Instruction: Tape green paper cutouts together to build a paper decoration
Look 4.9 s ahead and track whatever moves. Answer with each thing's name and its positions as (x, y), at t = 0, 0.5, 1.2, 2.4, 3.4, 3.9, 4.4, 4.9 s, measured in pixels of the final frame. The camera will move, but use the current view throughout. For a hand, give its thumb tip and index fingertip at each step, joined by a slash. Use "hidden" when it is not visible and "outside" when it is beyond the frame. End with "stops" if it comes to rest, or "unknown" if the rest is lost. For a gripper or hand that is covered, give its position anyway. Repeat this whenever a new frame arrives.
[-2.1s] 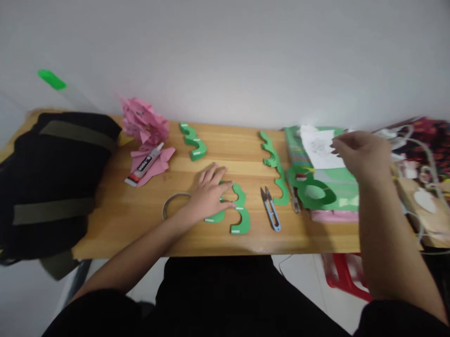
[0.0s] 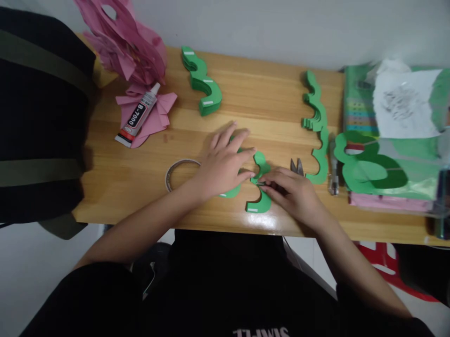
right hand: (262, 186)/(258, 186) (262, 185)/(254, 185) (262, 187)/(257, 186) (262, 185)/(258, 186) (261, 185)/(257, 187) (272, 185)/(274, 189) outside/(443, 74) (441, 83)/outside

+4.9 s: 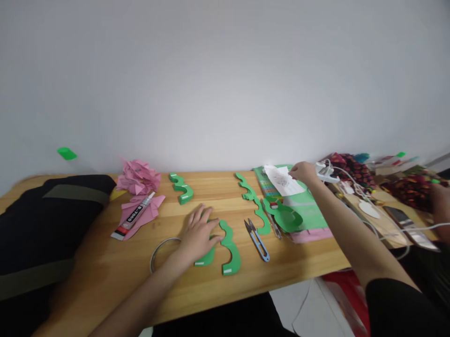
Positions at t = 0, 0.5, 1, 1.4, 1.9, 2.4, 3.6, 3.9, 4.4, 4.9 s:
green wavy paper cutout with tape strips: (284, 215) (284, 215) (284, 215) (284, 215) (284, 215) (284, 215) (284, 215) (284, 215) (284, 214) (272, 228)
left hand: (221, 237)/(220, 222) (222, 236)/(219, 220) (222, 236)/(220, 217) (219, 289)/(222, 278) (223, 298)/(225, 278) (223, 298)/(226, 279) (218, 281)/(223, 280) (220, 283)/(226, 281) (223, 286)/(227, 284) (231, 280)/(238, 267)
right hand: (286, 172)/(289, 169) (288, 172)/(291, 169) (288, 166)/(289, 166) (237, 264)/(233, 268) (231, 272)/(225, 274) (233, 278)/(230, 279) (283, 170)/(284, 167) (293, 174)/(291, 175) (288, 215)/(288, 205) (276, 233)/(273, 234)

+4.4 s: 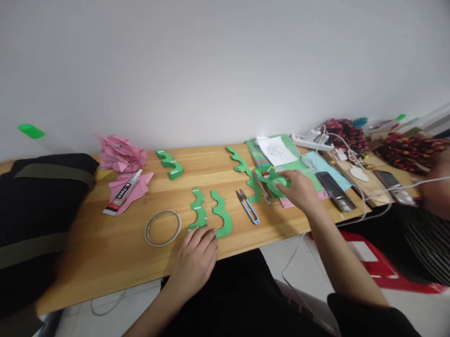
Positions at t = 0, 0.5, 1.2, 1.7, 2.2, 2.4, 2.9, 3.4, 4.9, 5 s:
green wavy paper cutout with tape strips: (274, 182) (261, 194) (224, 241) (231, 235) (230, 214) (226, 211) (224, 211) (221, 209) (226, 210) (226, 209)
left hand: (215, 246)/(219, 244) (221, 240)/(227, 229) (224, 231)/(219, 243) (215, 233)/(216, 235) (213, 238)/(215, 230) (219, 242)/(216, 229) (220, 237)/(218, 230) (219, 234)/(218, 230) (217, 246)/(218, 241) (218, 246)/(219, 241)
right hand: (278, 182)/(278, 173) (263, 197)/(262, 199) (224, 254)/(226, 251) (234, 226)/(238, 226) (230, 206)/(235, 205) (225, 202)/(229, 201) (223, 202)/(225, 201) (221, 220)/(224, 210) (224, 224)/(229, 221) (224, 224)/(229, 221)

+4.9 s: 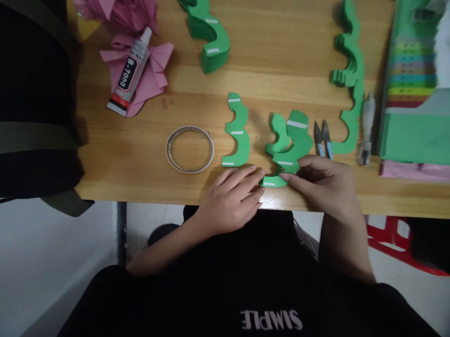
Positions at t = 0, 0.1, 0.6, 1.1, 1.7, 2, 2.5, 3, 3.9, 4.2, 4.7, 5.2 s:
green wavy paper cutout stack: (277, 147) (277, 147) (278, 148) (276, 149) (272, 153) (272, 157) (273, 156) (275, 153) (280, 160) (277, 153) (277, 147) (276, 147)
green wavy paper cutout with tape strips: (290, 154) (290, 154) (307, 167) (321, 191) (284, 234) (283, 243) (321, 210) (341, 175) (324, 174) (293, 160) (285, 158) (283, 158)
left hand: (261, 198)/(262, 192) (262, 198)/(263, 192) (261, 197)/(264, 192) (260, 196)/(262, 192) (258, 185)/(264, 186) (260, 188)/(263, 188) (265, 191)/(263, 184) (263, 196)/(267, 192) (256, 199)/(266, 200) (258, 192)/(268, 171) (259, 189)/(267, 170) (257, 194)/(258, 190)
right hand: (280, 176)/(288, 173) (280, 175)/(288, 173) (283, 179)/(282, 174) (291, 195)/(293, 197) (291, 205)/(281, 209) (291, 213)/(280, 216) (298, 205)/(301, 205) (313, 196)/(320, 189) (297, 197)/(316, 177) (280, 191)/(297, 165) (274, 187)/(288, 162) (273, 187)/(285, 162)

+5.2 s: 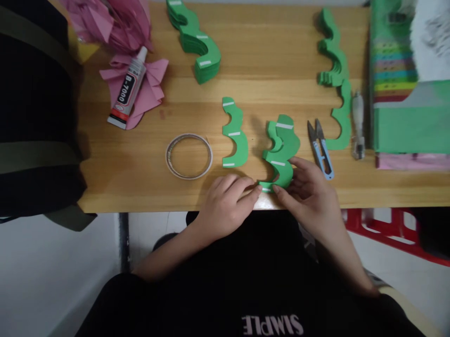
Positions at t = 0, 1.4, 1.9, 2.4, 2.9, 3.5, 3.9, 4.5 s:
green wavy paper cutout stack: (272, 148) (264, 153) (267, 156) (273, 156) stops
left hand: (258, 195)/(259, 191) (254, 198)/(259, 189) (253, 197)/(259, 188) (267, 192)/(259, 190) (265, 179)/(266, 175) (264, 178)/(267, 164) (264, 180)/(266, 165) (262, 183)/(265, 172)
right hand: (273, 187)/(282, 161) (271, 185)/(271, 174) (273, 160)/(280, 173) (278, 156)/(280, 164) stops

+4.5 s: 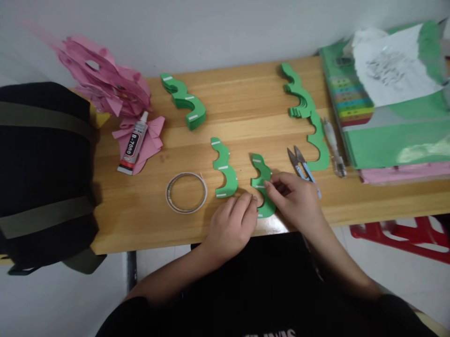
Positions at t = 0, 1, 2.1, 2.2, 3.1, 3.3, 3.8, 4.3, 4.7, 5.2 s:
green wavy paper cutout stack: (262, 184) (263, 185) (260, 180) (260, 180) (262, 186) (264, 188) (269, 194) (265, 201) (258, 198) (253, 196)
green wavy paper cutout with tape strips: (262, 184) (263, 185) (260, 177) (260, 178) (262, 186) (264, 188) (269, 194) (265, 201) (258, 196) (256, 189)
left hand: (254, 210)/(256, 199) (261, 208)/(259, 191) (260, 204)/(259, 191) (259, 204)/(259, 191) (261, 199)/(261, 190) (282, 192)/(274, 160) (264, 197)/(264, 179) (258, 221)/(258, 192) (257, 220)/(251, 185) (233, 208)/(257, 188)
right hand: (267, 183)/(267, 190) (261, 189)/(277, 183) (261, 181)/(258, 164) (262, 181)/(258, 164) (300, 153)/(280, 144) (360, 170)/(349, 151) (291, 210)/(277, 196) (285, 211)/(268, 196) (260, 230)/(248, 208) (254, 224)/(248, 202)

